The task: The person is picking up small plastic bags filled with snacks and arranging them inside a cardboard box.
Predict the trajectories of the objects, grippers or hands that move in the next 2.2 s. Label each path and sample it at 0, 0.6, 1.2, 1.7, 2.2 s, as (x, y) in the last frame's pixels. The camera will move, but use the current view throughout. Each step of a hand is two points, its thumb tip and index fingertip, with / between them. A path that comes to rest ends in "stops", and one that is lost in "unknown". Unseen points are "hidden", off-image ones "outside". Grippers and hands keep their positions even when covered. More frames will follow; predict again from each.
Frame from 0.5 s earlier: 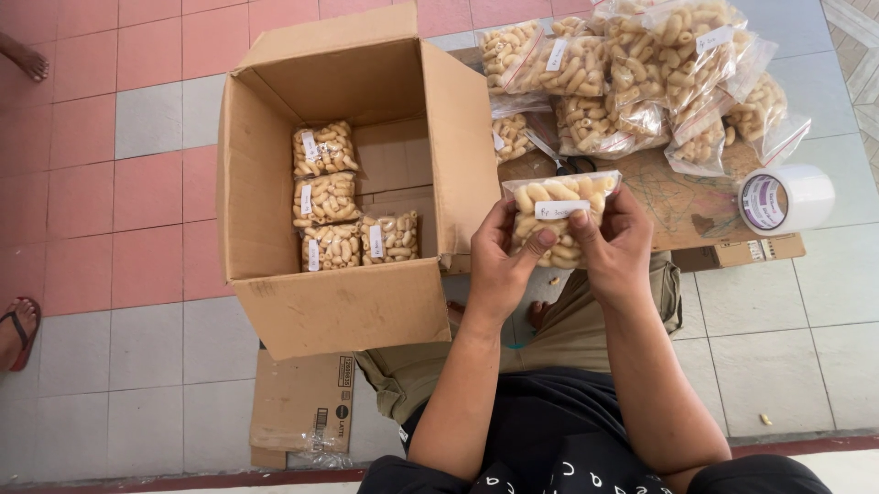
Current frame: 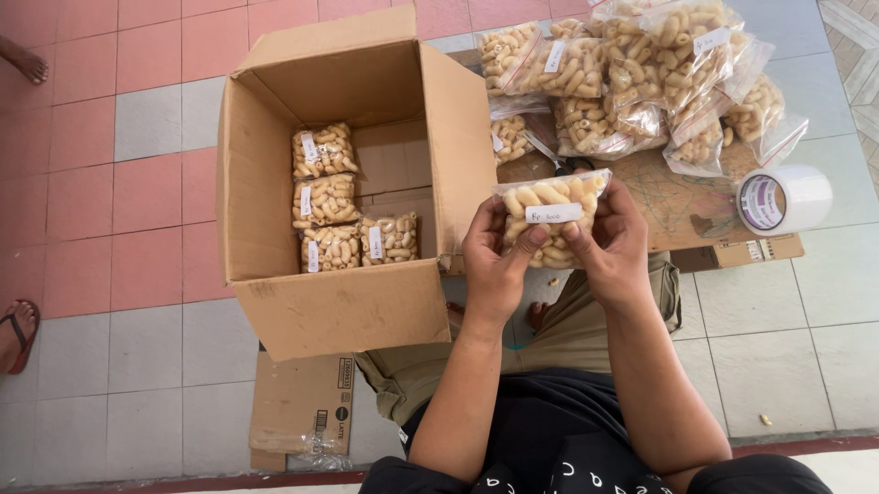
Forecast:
left hand: (550, 231)/(527, 198) (549, 223)/(527, 206) (576, 253)/(541, 205) (572, 248)/(536, 208) (557, 237)/(532, 210)
right hand: (565, 225)/(580, 175) (566, 215)/(572, 193) (575, 214)/(584, 194) (579, 210)/(575, 206) (581, 214)/(574, 214)

